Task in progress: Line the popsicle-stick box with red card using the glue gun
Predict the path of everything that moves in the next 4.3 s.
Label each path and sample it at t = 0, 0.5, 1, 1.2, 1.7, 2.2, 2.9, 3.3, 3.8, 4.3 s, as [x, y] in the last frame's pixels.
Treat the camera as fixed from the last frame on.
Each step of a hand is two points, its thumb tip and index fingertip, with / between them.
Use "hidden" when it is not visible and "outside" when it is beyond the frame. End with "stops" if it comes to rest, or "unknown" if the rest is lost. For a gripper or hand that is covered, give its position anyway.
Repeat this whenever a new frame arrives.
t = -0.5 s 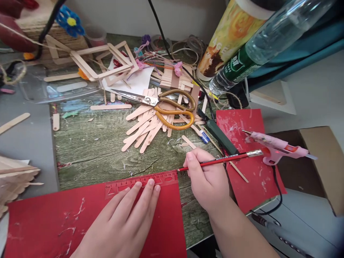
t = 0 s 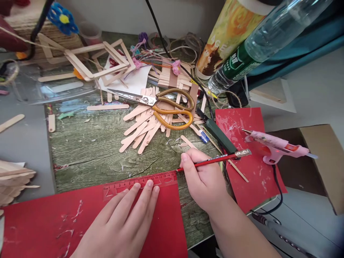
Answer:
red and black pencil: [214, 161] [213, 161] [228, 173] [229, 171] [236, 170] outside outside outside outside outside
clear plastic ruler: [140, 185] [140, 185] [141, 185] [140, 184] [140, 184] [139, 184] [153, 207] [146, 241] [153, 255] outside
left hand: [143, 227]/[157, 196] [146, 228]/[157, 196] [146, 226]/[156, 195] [143, 226]/[156, 196] [146, 221]/[157, 194] [147, 220]/[158, 193] [150, 226]/[146, 212] [149, 224]/[142, 193] [149, 242]/[151, 206] [144, 245]/[141, 232]
right hand: [184, 154]/[184, 171] [183, 155]/[183, 172] [189, 157]/[185, 171] [191, 155]/[186, 169] [208, 150]/[193, 158] [181, 257]/[169, 256] outside outside outside outside

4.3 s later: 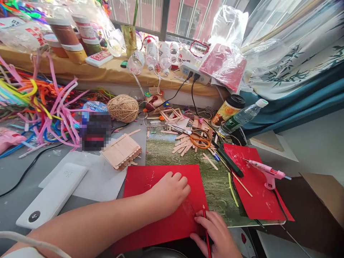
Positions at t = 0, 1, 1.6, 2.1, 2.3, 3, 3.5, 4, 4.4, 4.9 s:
red and black pencil: [207, 233] [161, 160] [161, 160] [161, 160] [162, 160] [160, 160] [160, 160] [161, 161] [161, 161] [205, 183]
clear plastic ruler: [187, 206] [141, 159] [142, 160] [142, 160] [142, 160] [142, 161] [141, 160] [142, 160] [142, 160] [182, 153]
popsicle-stick box: [121, 152] [133, 153] [132, 153] [133, 153] [132, 153] [133, 154] [133, 154] [133, 154] [134, 154] [127, 150]
left hand: [186, 197]/[183, 193] [125, 144]/[128, 138] [125, 144]/[128, 139] [125, 144]/[128, 139] [125, 144]/[128, 139] [125, 145]/[128, 138] [125, 145]/[128, 139] [124, 145]/[129, 139] [125, 145]/[129, 139] [123, 135]/[125, 130]
right hand: [196, 230]/[196, 219] [162, 153]/[149, 154] [161, 153]/[150, 153] [160, 153]/[150, 154] [161, 153]/[150, 154] [159, 153]/[149, 154] [159, 153]/[149, 154] [160, 154]/[150, 154] [159, 154]/[149, 154] [203, 171]/[193, 162]

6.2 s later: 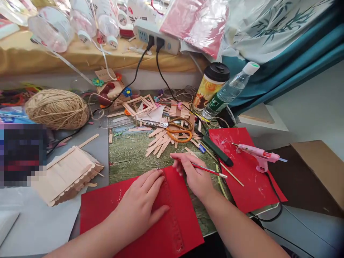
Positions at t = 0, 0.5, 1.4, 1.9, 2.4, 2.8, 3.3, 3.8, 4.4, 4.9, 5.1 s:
red and black pencil: [202, 168] [197, 162] [197, 162] [198, 166] [192, 168] [191, 169] [192, 169] [194, 167] [199, 165] [199, 164] [196, 165]
clear plastic ruler: [171, 211] [168, 199] [167, 197] [167, 196] [167, 197] [167, 197] [168, 198] [169, 200] [166, 196] [166, 196] [167, 199]
right hand: [182, 155]/[171, 156] [176, 156]/[176, 163] [177, 157]/[175, 165] [175, 160]/[175, 166] [172, 162]/[172, 170] [171, 162]/[170, 170] [171, 163]/[171, 170] [174, 161]/[174, 168] [178, 160]/[175, 166] [179, 158]/[178, 159] [176, 159]/[176, 167]

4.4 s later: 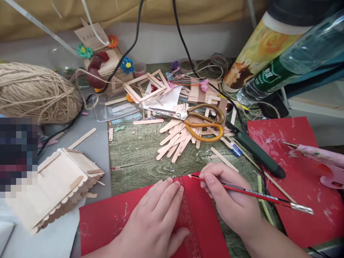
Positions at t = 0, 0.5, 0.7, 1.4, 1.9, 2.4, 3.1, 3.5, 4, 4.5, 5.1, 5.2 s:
red and black pencil: [248, 192] [250, 190] [240, 188] [259, 255] [251, 253] [248, 253] [259, 249] [256, 233] [226, 207] [229, 212] [227, 208] [227, 208]
clear plastic ruler: [185, 221] [186, 222] [188, 226] [192, 242] [195, 241] stops
left hand: [184, 221]/[184, 191] [185, 222]/[184, 191] [185, 222]/[184, 189] [187, 229]/[187, 195] stops
right hand: [206, 174]/[202, 183] [208, 171]/[205, 173] [203, 173]/[202, 184] [219, 236]/[217, 245] [217, 235]/[215, 249] [213, 233]/[215, 250] [223, 230]/[218, 242] [219, 214]/[211, 218] [206, 193]/[195, 192] [209, 197]/[197, 198] [210, 195]/[196, 193] [209, 195]/[196, 192]

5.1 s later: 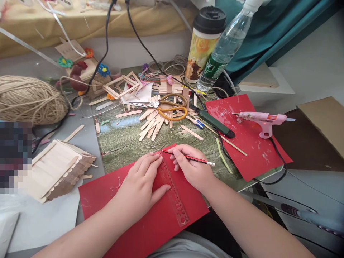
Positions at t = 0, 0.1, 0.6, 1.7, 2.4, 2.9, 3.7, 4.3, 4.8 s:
red and black pencil: [188, 157] [188, 157] [190, 157] [203, 175] [204, 175] [205, 173] [212, 174] [203, 205] [214, 198]
clear plastic ruler: [173, 188] [172, 188] [173, 188] [172, 187] [171, 187] [172, 187] [173, 203] [177, 194] [172, 198]
large red card sheet: [141, 204] [141, 204] [141, 204] [141, 204] [141, 204] [141, 204] [141, 204] [142, 210] [147, 213]
left hand: [167, 183]/[164, 159] [167, 183]/[165, 159] [167, 183]/[165, 159] [168, 182]/[165, 158] [168, 183]/[164, 160] [168, 183]/[164, 159] [154, 191]/[163, 185] [158, 184]/[167, 172] [168, 209]/[172, 198]
right hand: [174, 150]/[169, 155] [174, 150]/[168, 154] [175, 150]/[170, 156] [185, 169]/[184, 182] [186, 169]/[183, 182] [187, 166]/[184, 179] [199, 164]/[188, 163] [200, 195]/[186, 188] [201, 192]/[193, 191]

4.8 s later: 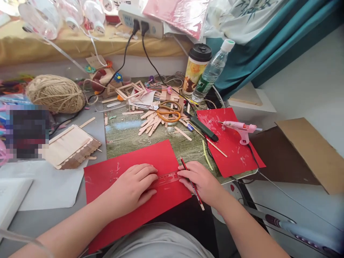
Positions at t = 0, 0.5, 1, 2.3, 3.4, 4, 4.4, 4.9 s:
red and black pencil: [192, 183] [193, 173] [194, 172] [198, 160] [196, 169] [196, 169] [196, 169] [184, 159]
clear plastic ruler: [159, 181] [161, 175] stops
large red card sheet: [137, 191] [133, 184] stops
left hand: [154, 188]/[159, 181] [152, 184]/[162, 178] stops
right hand: [183, 179]/[177, 177] [184, 171]/[178, 167] [185, 170]/[180, 166] [186, 156]/[180, 153] [185, 170]/[182, 166] [185, 169]/[181, 166] [185, 170]/[181, 165] [173, 156]/[173, 166]

